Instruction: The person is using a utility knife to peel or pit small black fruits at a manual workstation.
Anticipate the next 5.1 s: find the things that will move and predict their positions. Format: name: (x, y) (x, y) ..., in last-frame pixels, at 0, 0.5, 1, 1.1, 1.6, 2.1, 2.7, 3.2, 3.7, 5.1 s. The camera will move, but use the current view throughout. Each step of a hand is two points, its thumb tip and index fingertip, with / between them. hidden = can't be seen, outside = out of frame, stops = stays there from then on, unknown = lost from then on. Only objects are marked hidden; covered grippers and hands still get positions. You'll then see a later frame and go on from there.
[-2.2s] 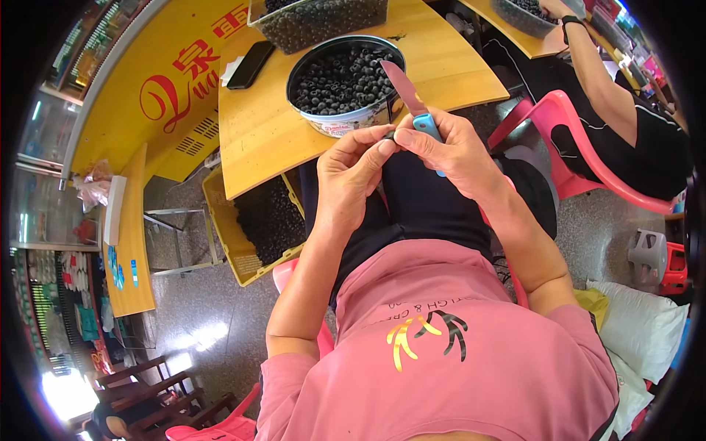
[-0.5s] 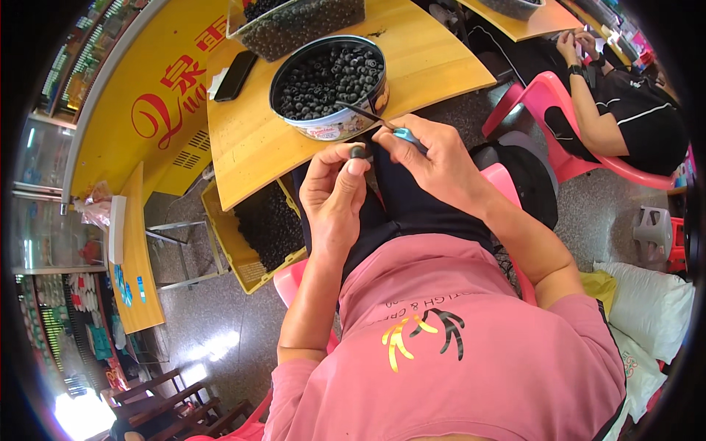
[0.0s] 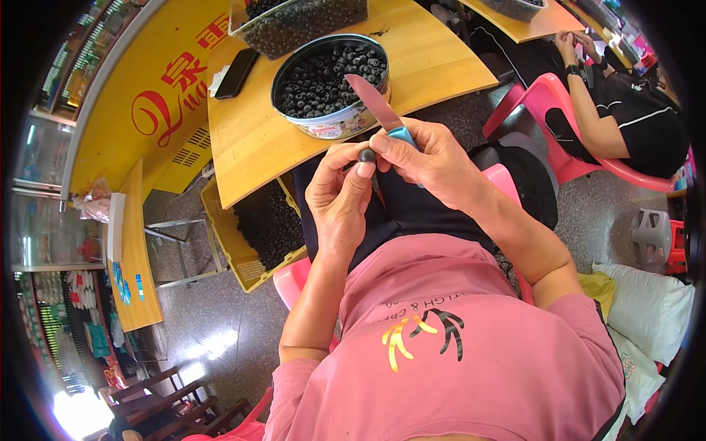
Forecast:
knife with blue handle: (393, 125) (402, 130) (436, 109) (439, 103) (449, 95) (420, 113) (416, 122) (417, 121) (418, 124) (387, 150)
small black fruit: (367, 155) (246, 225) hidden hidden hidden hidden hidden hidden hidden hidden
small black fruit: hidden hidden hidden hidden hidden (384, 126) (392, 145) (389, 143) (392, 145) (375, 147)
left hand: (367, 164)/(365, 148) (239, 224)/(248, 224) (200, 180)/(191, 171) (233, 145)/(229, 130) (350, 100)/(349, 93) (387, 137)/(385, 115) (397, 157)/(398, 132) (391, 154)/(384, 133) (397, 156)/(391, 135) (374, 157)/(375, 141)
right hand: (381, 139)/(373, 150) (390, 145)/(387, 155) (422, 119)/(417, 132) (424, 113)/(417, 125) (438, 102)/(429, 116) (411, 122)/(404, 137) (405, 142)/(393, 142) (400, 143)/(391, 138) (402, 140)/(396, 137) (400, 155)/(396, 140)

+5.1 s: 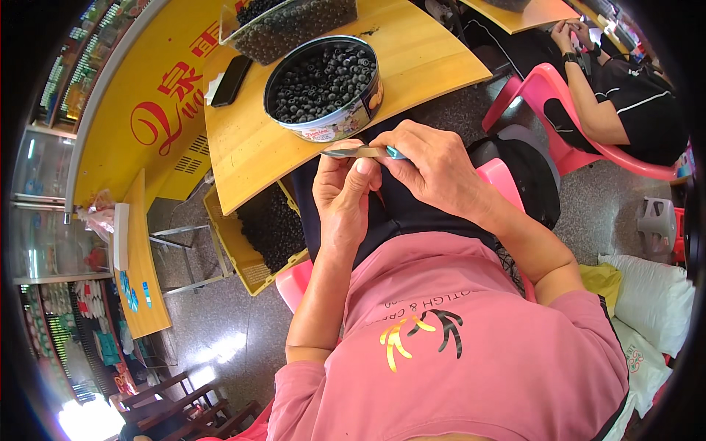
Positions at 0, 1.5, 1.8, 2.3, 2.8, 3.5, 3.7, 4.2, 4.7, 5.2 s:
knife with blue handle: (375, 152) (412, 112) (431, 96) (435, 94) (410, 115) (404, 119) (402, 120) (403, 118) (385, 140) (383, 148)
small black fruit: (363, 150) (334, 131) hidden hidden hidden hidden hidden hidden hidden hidden
small black fruit: hidden hidden hidden hidden (378, 131) (380, 147) (382, 148) (377, 145) (370, 145) (369, 144)
left hand: (362, 160)/(362, 143) (312, 136)/(331, 132) (311, 63)/(318, 66) (363, 67)/(357, 68) (378, 137)/(373, 122) (379, 155)/(374, 138) (380, 152)/(375, 138) (378, 156)/(375, 143) (368, 152)/(363, 142) (369, 155)/(364, 144)
right hand: (389, 156)/(383, 141) (400, 119)/(395, 134) (416, 102)/(412, 118) (421, 100)/(415, 114) (396, 127)/(391, 138) (388, 137)/(388, 135) (384, 140)/(383, 138) (387, 141)/(385, 141) (391, 144)/(394, 134) (399, 150)/(392, 136)

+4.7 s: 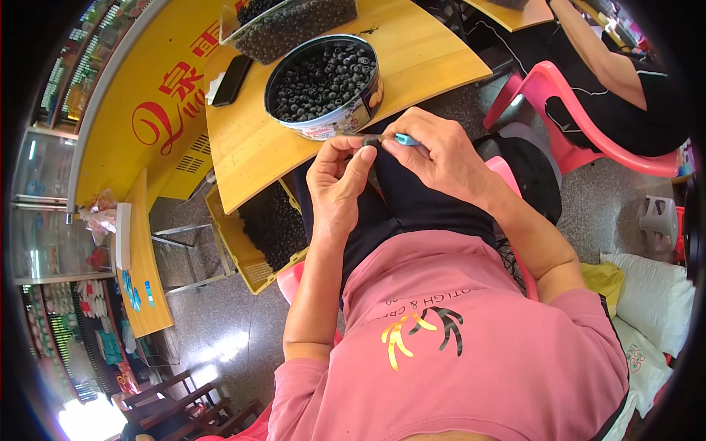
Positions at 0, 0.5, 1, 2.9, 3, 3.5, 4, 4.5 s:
knife with blue handle: (386, 138) (383, 146) (395, 122) (422, 99) (421, 101) (427, 97) (415, 106) (414, 110)
left hand: (369, 151)/(364, 141) (370, 154)/(364, 142) (370, 158)/(364, 145) (357, 71)/(354, 64) (358, 71)/(354, 64) (354, 64)/(354, 58) (378, 133)/(378, 118) (388, 144)/(385, 128)
right hand: (392, 143)/(394, 133) (400, 148)/(393, 134) (388, 143)/(391, 144) (411, 110)/(405, 122) (409, 111)/(404, 123) (413, 107)/(407, 117) (396, 129)/(389, 123) (397, 134)/(392, 133)

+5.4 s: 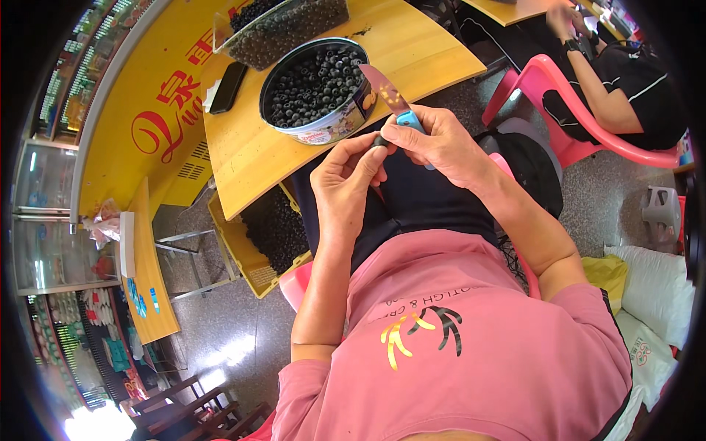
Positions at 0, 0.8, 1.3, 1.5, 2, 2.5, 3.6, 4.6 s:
knife with blue handle: (403, 111) (397, 115) (394, 115) (372, 139) (372, 140) (371, 141) (412, 103) (415, 99)
small black fruit: (381, 141) (377, 145) (350, 136) (360, 141) (358, 141) (357, 141) (319, 141) hidden
left hand: (381, 150)/(378, 137) (376, 152)/(376, 138) (345, 144)/(349, 130) (356, 146)/(361, 136) (355, 145)/(353, 138) (354, 146)/(356, 137) (310, 130)/(322, 126) (331, 87)/(328, 87)
right hand: (387, 128)/(389, 137) (385, 133)/(384, 142) (387, 131)/(385, 134) (385, 145)/(386, 134) (387, 144)/(386, 134) (387, 143)/(383, 132) (398, 113)/(396, 127) (402, 108)/(398, 122)

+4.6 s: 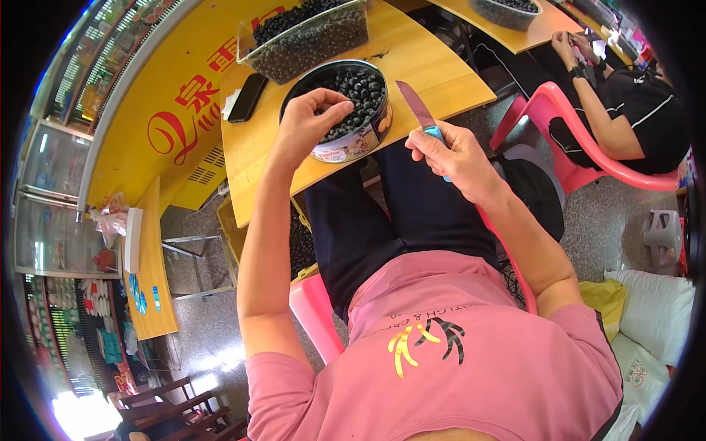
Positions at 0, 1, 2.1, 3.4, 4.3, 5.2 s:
knife with blue handle: (428, 126) (415, 137) (398, 151) hidden (396, 157) (410, 147)
small black fruit: hidden (397, 152) (386, 148) (387, 152) (388, 153) (391, 169)
left hand: (350, 108)/(346, 108) (403, 162)/(395, 147) (383, 156)/(381, 147) (387, 163)/(381, 151) (387, 163)/(381, 151) (394, 176)/(389, 166)
right hand: (415, 134)/(410, 146) (409, 144)/(401, 163) (409, 157)/(409, 145) unknown

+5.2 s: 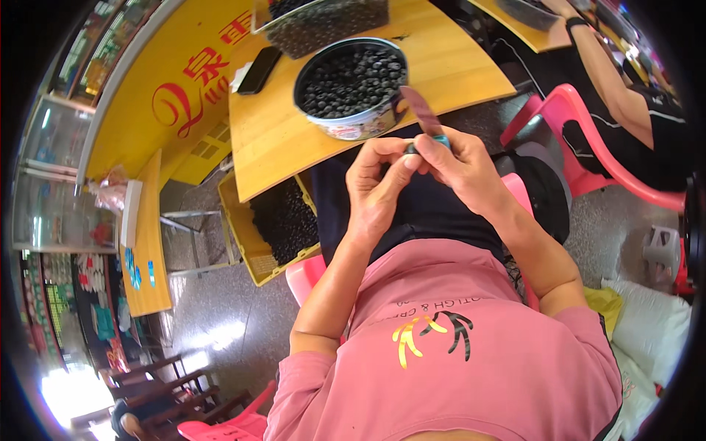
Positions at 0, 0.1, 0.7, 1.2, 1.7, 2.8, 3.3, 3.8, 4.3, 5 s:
knife with blue handle: (434, 130) (431, 136) (455, 113) (456, 111) (458, 109) (449, 116) (447, 116) (452, 115) (419, 137) (419, 138)
left hand: (414, 158)/(410, 148) (411, 163)/(406, 155) (207, 183)/(202, 180) (360, 80)/(364, 73) (361, 81)/(366, 66) (404, 136)/(402, 121) (417, 145)/(407, 122) (427, 142)/(421, 128) (408, 138)/(406, 126) (409, 143)/(406, 129)
right hand: (422, 140)/(413, 152) (420, 142)/(411, 159) (443, 118)/(438, 135) unknown

